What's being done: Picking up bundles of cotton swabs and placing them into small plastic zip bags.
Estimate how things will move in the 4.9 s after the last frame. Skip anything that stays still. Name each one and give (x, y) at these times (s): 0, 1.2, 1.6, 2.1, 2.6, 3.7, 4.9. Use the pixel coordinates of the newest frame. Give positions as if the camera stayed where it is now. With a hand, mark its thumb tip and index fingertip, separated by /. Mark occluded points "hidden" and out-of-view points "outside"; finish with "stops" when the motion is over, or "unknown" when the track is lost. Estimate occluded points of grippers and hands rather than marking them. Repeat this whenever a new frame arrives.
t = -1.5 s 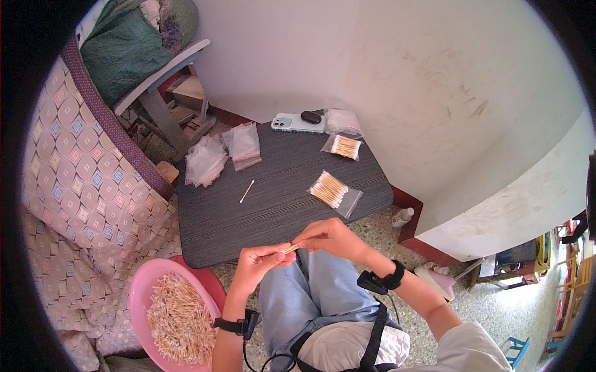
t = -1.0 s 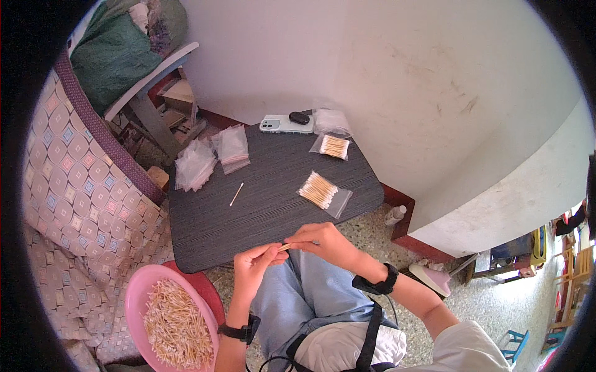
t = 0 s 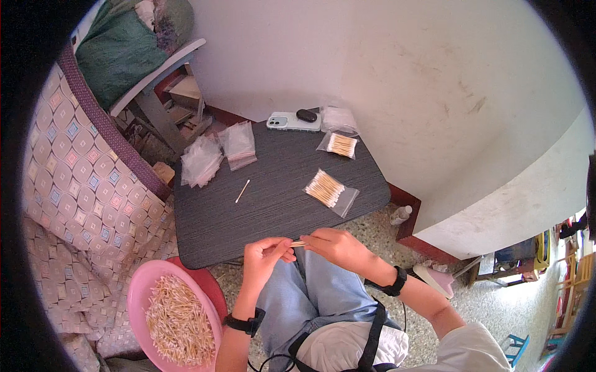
small bundle of cotton swabs: (297, 244) (361, 210) (352, 211) (342, 209) hidden hidden hidden
left hand: (287, 241)/(290, 241) (346, 212)/(339, 204) (339, 208)/(336, 206) (338, 209)/(332, 202) (340, 213)/(330, 197) (340, 217)/(335, 203) (328, 219)/(326, 201)
right hand: (310, 252)/(306, 240) (371, 216)/(370, 212) (362, 216)/(362, 213) (343, 211)/(342, 211) (343, 210)/(346, 206) (342, 208)/(346, 206) (335, 207)/(336, 193)

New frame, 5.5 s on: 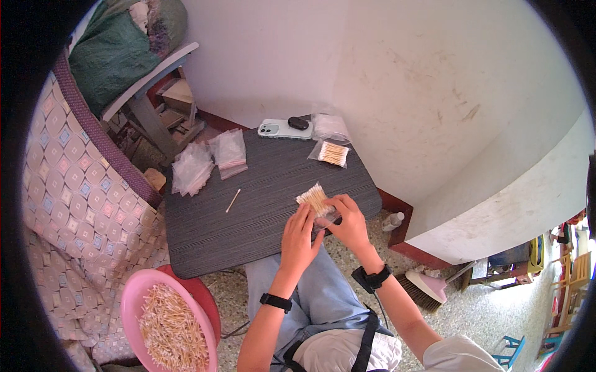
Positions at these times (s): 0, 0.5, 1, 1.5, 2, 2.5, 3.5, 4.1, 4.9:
left hand: (321, 232)/(312, 210) (322, 232)/(314, 210) (324, 233)/(317, 208) (321, 229)/(309, 204) (321, 230)/(321, 206) (305, 241)/(302, 216) (197, 345)/(184, 332) (183, 341)/(176, 340) (158, 326)/(152, 325)
right hand: (321, 219)/(327, 203) (326, 216)/(327, 209) (327, 219)/(324, 209) (331, 217)/(330, 202) (330, 218)/(325, 200) (337, 237)/(326, 212) (291, 275)/(289, 275) stops

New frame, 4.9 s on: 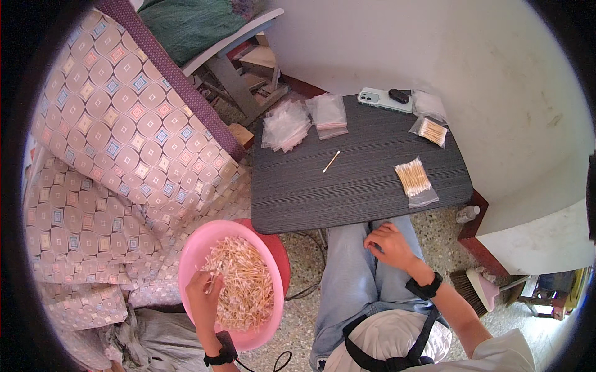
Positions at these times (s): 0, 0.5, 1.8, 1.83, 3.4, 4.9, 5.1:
handful of cotton swabs: (210, 280) (283, 200) (337, 176) (337, 176) (340, 181) (347, 187) (348, 191)
left hand: (220, 279)/(213, 277) (273, 200)/(270, 196) (322, 200)/(320, 183) (321, 201)/(318, 184) (341, 197)/(339, 179) (350, 216)/(344, 192) (346, 214)/(339, 191)
right hand: (371, 247)/(370, 246) (369, 247)/(368, 246) (362, 225)/(359, 217) (362, 218)/(359, 209) (347, 190)/(340, 170) (355, 209)/(353, 184) (357, 214)/(355, 188)

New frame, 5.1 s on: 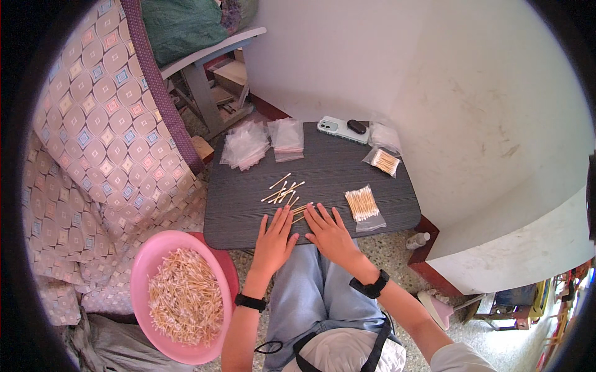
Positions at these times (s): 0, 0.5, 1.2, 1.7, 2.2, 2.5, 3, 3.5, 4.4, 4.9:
left hand: (296, 235)/(291, 212) (289, 226)/(297, 215) (307, 238)/(287, 217) (311, 228)/(293, 204) (298, 206)/(288, 193) (287, 205)/(285, 191) (279, 210)/(280, 197) (272, 210)/(277, 197) (280, 234)/(285, 215) (281, 236)/(284, 211)
right hand: (307, 235)/(306, 211) (310, 225)/(307, 202) (306, 217)/(300, 201) (316, 222)/(306, 204) (317, 219)/(314, 195) (324, 214)/(321, 192) (313, 211)/(308, 191) (319, 213)/(312, 195) (305, 222)/(303, 205) (312, 225)/(308, 207)

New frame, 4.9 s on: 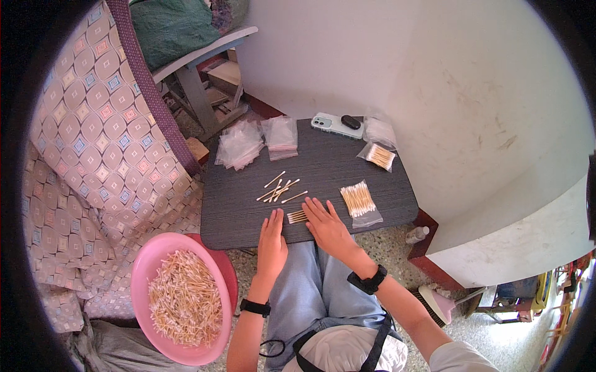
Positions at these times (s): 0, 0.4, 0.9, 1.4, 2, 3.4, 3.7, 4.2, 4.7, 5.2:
handful of cotton swabs: (298, 217) (297, 217) (298, 217) (300, 217) (299, 216) (300, 217) (301, 217) (306, 227) (317, 239) (325, 242)
left hand: (278, 235)/(280, 209) (278, 234)/(280, 208) (280, 231)/(282, 205) (294, 227)/(291, 207) (296, 219)/(293, 213) (298, 219)/(294, 218) (297, 220)/(294, 217) (303, 231)/(300, 227) (310, 244)/(314, 234) (320, 244)/(323, 240)
right hand: (309, 223)/(304, 204) (309, 228)/(303, 208) (309, 225)/(304, 204) (311, 227)/(304, 207) (309, 223)/(302, 208) (309, 220)/(307, 218) (308, 220)/(307, 217) (315, 233)/(312, 227) (323, 241)/(317, 235) (334, 249)/(328, 240)

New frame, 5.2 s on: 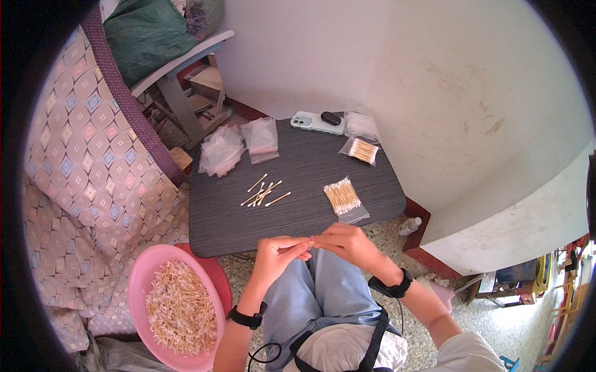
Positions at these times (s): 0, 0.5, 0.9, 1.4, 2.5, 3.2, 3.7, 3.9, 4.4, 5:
handful of cotton swabs: (311, 242) (333, 243) (343, 245) (353, 236) (351, 220) (351, 219) hidden hidden hidden hidden
left hand: (306, 245)/(309, 240) (326, 245)/(330, 240) (336, 245)/(339, 242) (347, 235)/(348, 228) (346, 221)/(345, 210) (346, 224)/(343, 210) (348, 224)/(345, 211) (346, 224)/(344, 218) (348, 226)/(345, 222) (338, 225)/(342, 212)
right hand: (320, 248)/(314, 240) (340, 249)/(336, 241) (349, 253)/(344, 244) (362, 245)/(361, 239) (354, 225)/(357, 222) (352, 222)/(359, 217) (352, 222)/(354, 217) (352, 223)/(353, 218) (353, 220)/(359, 220) (353, 224)/(354, 218)

